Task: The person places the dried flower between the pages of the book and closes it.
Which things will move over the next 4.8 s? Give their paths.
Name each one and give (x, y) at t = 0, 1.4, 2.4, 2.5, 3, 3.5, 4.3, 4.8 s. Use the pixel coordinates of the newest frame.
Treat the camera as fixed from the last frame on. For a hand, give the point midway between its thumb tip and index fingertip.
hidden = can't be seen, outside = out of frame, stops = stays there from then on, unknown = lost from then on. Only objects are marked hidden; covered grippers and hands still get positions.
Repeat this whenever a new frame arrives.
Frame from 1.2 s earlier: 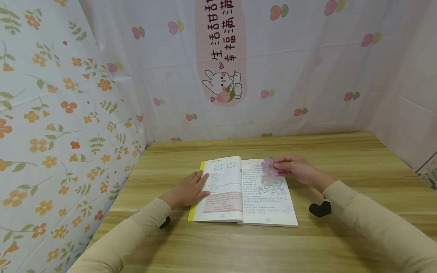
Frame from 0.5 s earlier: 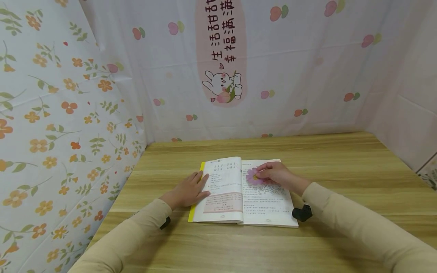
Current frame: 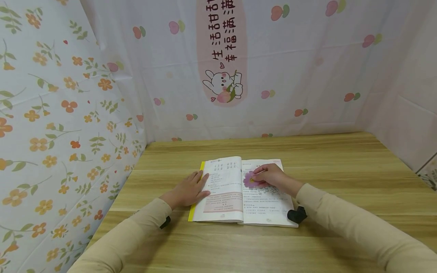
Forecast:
yellow paperback book: (242, 190) (242, 190) (242, 190) (242, 190) (243, 191) (243, 190) (246, 187) (257, 190)
left hand: (211, 184) (211, 184) (212, 183) (212, 183) (212, 182) (209, 171) (223, 156) (243, 149)
right hand: (255, 176) (268, 177) (285, 195) stops

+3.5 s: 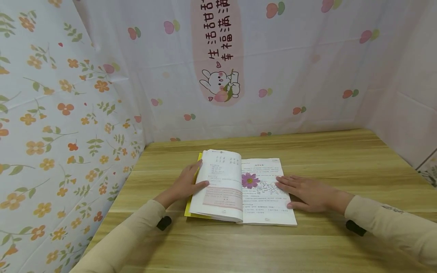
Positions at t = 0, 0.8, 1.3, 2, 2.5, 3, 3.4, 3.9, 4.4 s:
yellow paperback book: (241, 189) (244, 187) (255, 189) (264, 186) (264, 184) (264, 185) (265, 187) stops
left hand: (208, 171) (220, 156) (240, 149) (257, 148) (259, 180) (254, 194) (255, 196) unknown

